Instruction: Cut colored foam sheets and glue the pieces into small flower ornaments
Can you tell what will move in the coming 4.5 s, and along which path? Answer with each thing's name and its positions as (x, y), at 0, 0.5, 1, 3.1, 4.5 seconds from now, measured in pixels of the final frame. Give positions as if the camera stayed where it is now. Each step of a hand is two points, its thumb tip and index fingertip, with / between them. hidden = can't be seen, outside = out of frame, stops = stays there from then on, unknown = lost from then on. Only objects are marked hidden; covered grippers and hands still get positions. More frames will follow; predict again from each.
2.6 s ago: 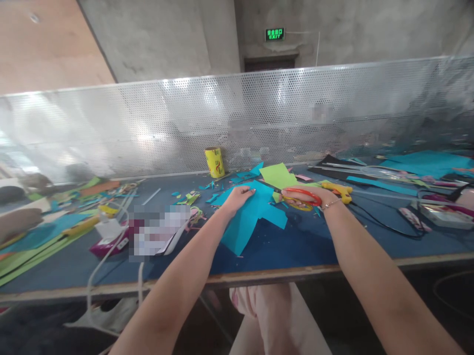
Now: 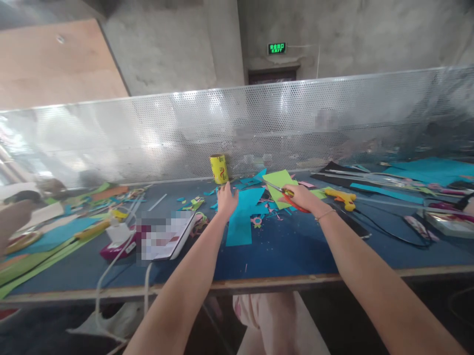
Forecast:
large turquoise foam sheet: (241, 213) (242, 215) (230, 206) stops
scissors with red and yellow handles: (287, 195) (282, 196) (301, 198) (306, 194) (269, 206)
left hand: (238, 190)/(233, 184) (242, 183)/(252, 189) (261, 214)/(261, 205) (255, 195)/(250, 193) (249, 186)/(248, 190)
right hand: (280, 200)/(282, 195) (279, 200)/(277, 190) (303, 200)/(303, 193) (303, 193)/(310, 194) (261, 207)/(267, 204)

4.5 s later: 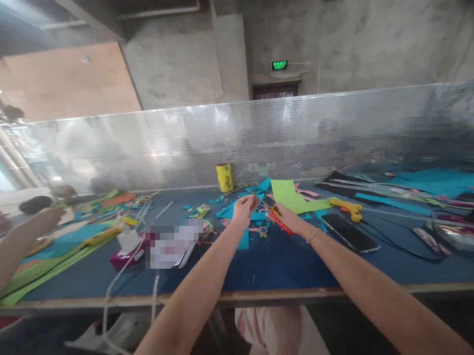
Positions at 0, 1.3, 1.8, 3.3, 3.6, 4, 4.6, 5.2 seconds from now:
scissors with red and yellow handles: (275, 215) (307, 212) stops
small pink and blue foam piece: (256, 200) (268, 207) (272, 204) stops
left hand: (255, 195)/(254, 198) (270, 211)/(266, 206) (273, 208)/(267, 203) (271, 208)/(271, 203) (270, 210)/(275, 202) (268, 206)/(271, 201) (271, 204)/(267, 201) (272, 206)/(271, 203)
right hand: (267, 215)/(272, 213) (270, 211)/(267, 209) (276, 201)/(276, 207) (274, 207)/(273, 203) (272, 211)/(269, 205) (273, 208)/(271, 210) (272, 207)/(270, 207) (272, 207)/(275, 201)

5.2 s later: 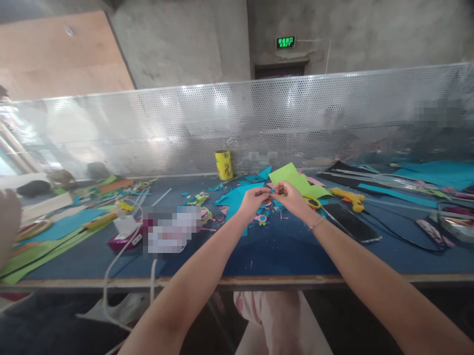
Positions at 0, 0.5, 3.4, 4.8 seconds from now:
yellow hot glue gun: (350, 198) (350, 198) (341, 172) (291, 199)
small pink and blue foam piece: (271, 191) (270, 189) (258, 194) (266, 198)
left hand: (272, 195)/(270, 192) (270, 195)/(270, 192) (259, 191)/(258, 189) (266, 203)/(263, 200)
right hand: (272, 196)/(275, 190) (273, 195)/(274, 193) (332, 178)/(334, 179) (288, 208)/(291, 211)

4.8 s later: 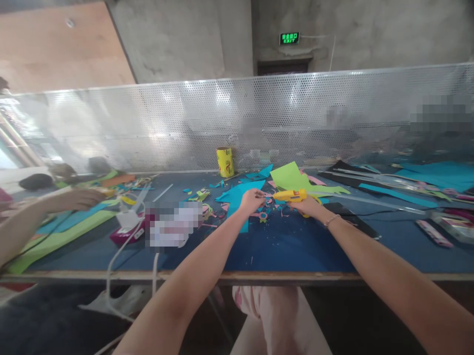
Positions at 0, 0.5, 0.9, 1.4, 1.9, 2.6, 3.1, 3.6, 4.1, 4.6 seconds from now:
yellow hot glue gun: (292, 196) (291, 197) (292, 197) (292, 197) (291, 196) (326, 180) (348, 194) (358, 199) stops
small pink and blue foam piece: (267, 195) (266, 195) (267, 196) (267, 196) (267, 196) (262, 188) (262, 188) (274, 191) stops
left hand: (266, 200)/(264, 197) (267, 200)/(265, 197) (266, 200)/(265, 197) (266, 200)/(265, 197) (266, 201)/(265, 197) (264, 190)/(261, 189) (261, 187)/(259, 185) (272, 191)/(270, 188) (273, 193)/(271, 189) (275, 195)/(272, 191)
right hand: (288, 206)/(292, 209) (289, 206)/(292, 209) (290, 206)/(292, 209) (291, 206)/(292, 209) (292, 206)/(293, 210) (316, 185)/(319, 188) (341, 189)/(350, 184) (276, 196)/(274, 193) (278, 195)/(279, 193) (281, 194)/(281, 192)

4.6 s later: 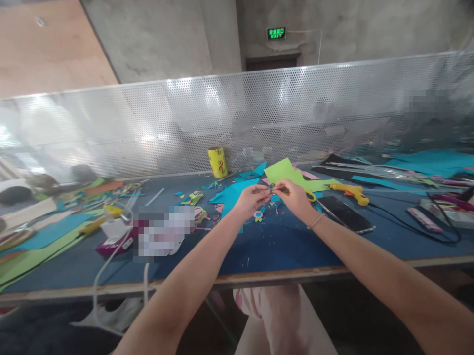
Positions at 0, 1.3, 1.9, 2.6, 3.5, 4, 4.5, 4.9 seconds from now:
right hand: (275, 192)/(275, 189) (275, 191)/(276, 188) (271, 193)/(270, 190) (270, 191)/(267, 188) (269, 191)/(264, 186) (268, 196)/(261, 183) (266, 197)/(259, 183) (265, 198)/(259, 184)

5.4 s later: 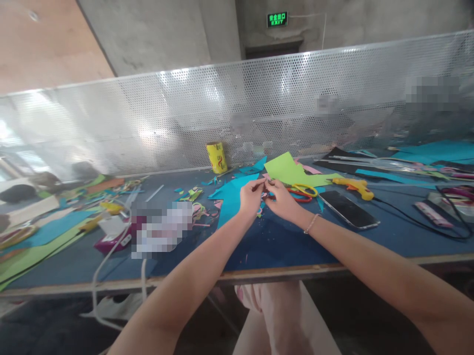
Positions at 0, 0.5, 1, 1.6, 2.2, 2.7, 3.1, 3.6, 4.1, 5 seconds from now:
left hand: (265, 185)/(267, 180) (266, 184)/(264, 180) (271, 189)/(268, 182) (268, 186)/(265, 182) (270, 188)/(267, 185) (263, 185)/(260, 184) (263, 186)/(261, 186) stops
right hand: (266, 199)/(258, 183) (271, 186)/(267, 180) (273, 183)/(272, 185) (277, 180)/(273, 178) (273, 188)/(272, 185) (306, 171)/(304, 170) (308, 174)/(307, 177) (296, 183)/(300, 191) (291, 190)/(296, 194) (292, 186)/(296, 191)

